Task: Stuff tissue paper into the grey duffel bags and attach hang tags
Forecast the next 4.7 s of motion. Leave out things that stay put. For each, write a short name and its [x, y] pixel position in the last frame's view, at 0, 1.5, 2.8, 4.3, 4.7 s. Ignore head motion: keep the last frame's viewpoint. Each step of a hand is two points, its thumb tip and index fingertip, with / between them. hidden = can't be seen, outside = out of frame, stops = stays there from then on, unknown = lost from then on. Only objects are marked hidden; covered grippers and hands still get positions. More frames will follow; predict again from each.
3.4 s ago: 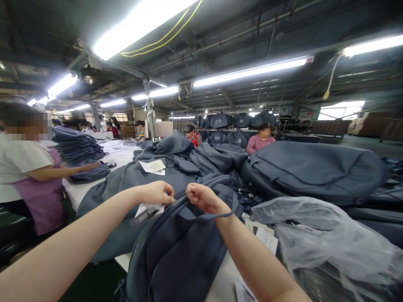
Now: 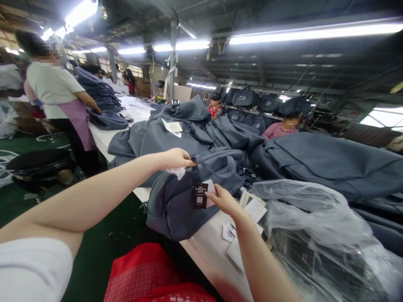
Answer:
grey duffel bag: [192, 191] [187, 109] stops
black and white hang tags: [203, 195] [158, 77] hidden hidden hidden
white tissue paper: [178, 172] hidden [191, 235] hidden hidden
right hand: [208, 193]/[210, 193] [212, 111]/[212, 109] [194, 240]/[193, 242] unknown

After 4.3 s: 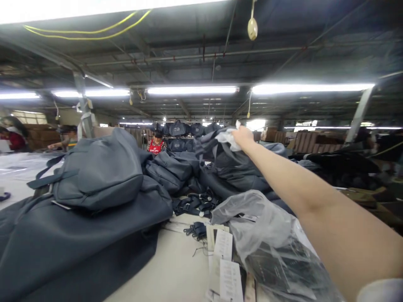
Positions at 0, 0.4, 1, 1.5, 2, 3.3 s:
white tissue paper: hidden hidden hidden [223, 225] [202, 228] outside
grey duffel bag: hidden hidden [167, 298] outside outside outside

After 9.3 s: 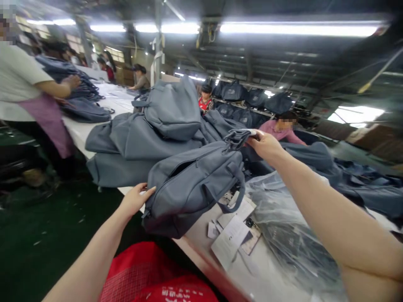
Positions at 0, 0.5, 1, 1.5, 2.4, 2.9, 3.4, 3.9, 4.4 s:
grey duffel bag: [192, 186] [192, 188] [192, 189] [195, 194] [196, 191] [195, 191] [195, 191] [199, 196] [204, 203]
bundled grey shoulder strap: [239, 137] [161, 207] [161, 213] [168, 215] [160, 227] [154, 229] [155, 227] [182, 233] [182, 233]
right hand: [242, 139]/[239, 137] [171, 202]/[166, 202] [169, 207]/[170, 205] [174, 204]/[172, 205] [158, 222]/[169, 220] [154, 227]/[160, 227] [159, 233]/[164, 232] [178, 199]/[186, 196] [199, 213]/[201, 208]

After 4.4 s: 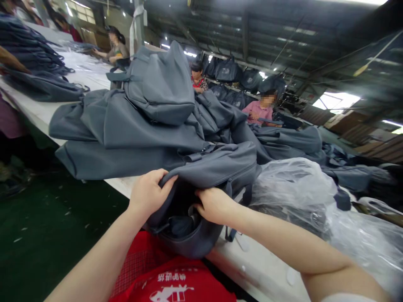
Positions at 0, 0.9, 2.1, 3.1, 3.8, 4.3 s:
grey duffel bag: [201, 193] [208, 193] [208, 191] [188, 173] [192, 168] [193, 167]
left hand: [175, 176]/[170, 181] [205, 182]/[207, 182] [230, 172]/[226, 171] [134, 197]/[126, 196] [171, 170]/[159, 172] unknown
right hand: [196, 204]/[197, 198] [211, 222]/[209, 200] [227, 183]/[224, 163] [216, 145]/[215, 143] [256, 199]/[252, 196] [229, 243]/[226, 225]

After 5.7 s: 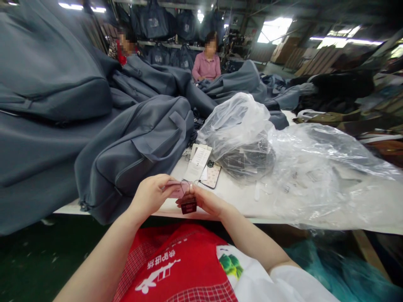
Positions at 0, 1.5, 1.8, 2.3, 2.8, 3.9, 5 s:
grey duffel bag: [135, 155] [135, 155] [135, 155] [135, 155] [135, 155] [133, 167] [140, 166]
black and white hang tags: [184, 196] [187, 195] [186, 193] [184, 205] [177, 210] [83, 149] [124, 154]
left hand: [176, 186]/[178, 186] [185, 192]/[187, 195] [183, 193]/[184, 196] [190, 199]/[186, 205] [181, 193]/[182, 195] [99, 121]/[99, 129] [134, 132]/[127, 138]
right hand: [189, 186]/[180, 195] [188, 190]/[190, 194] [200, 178]/[196, 185] [207, 164]/[202, 165] [177, 185]/[174, 188] [126, 111]/[121, 111] [146, 131]/[150, 135]

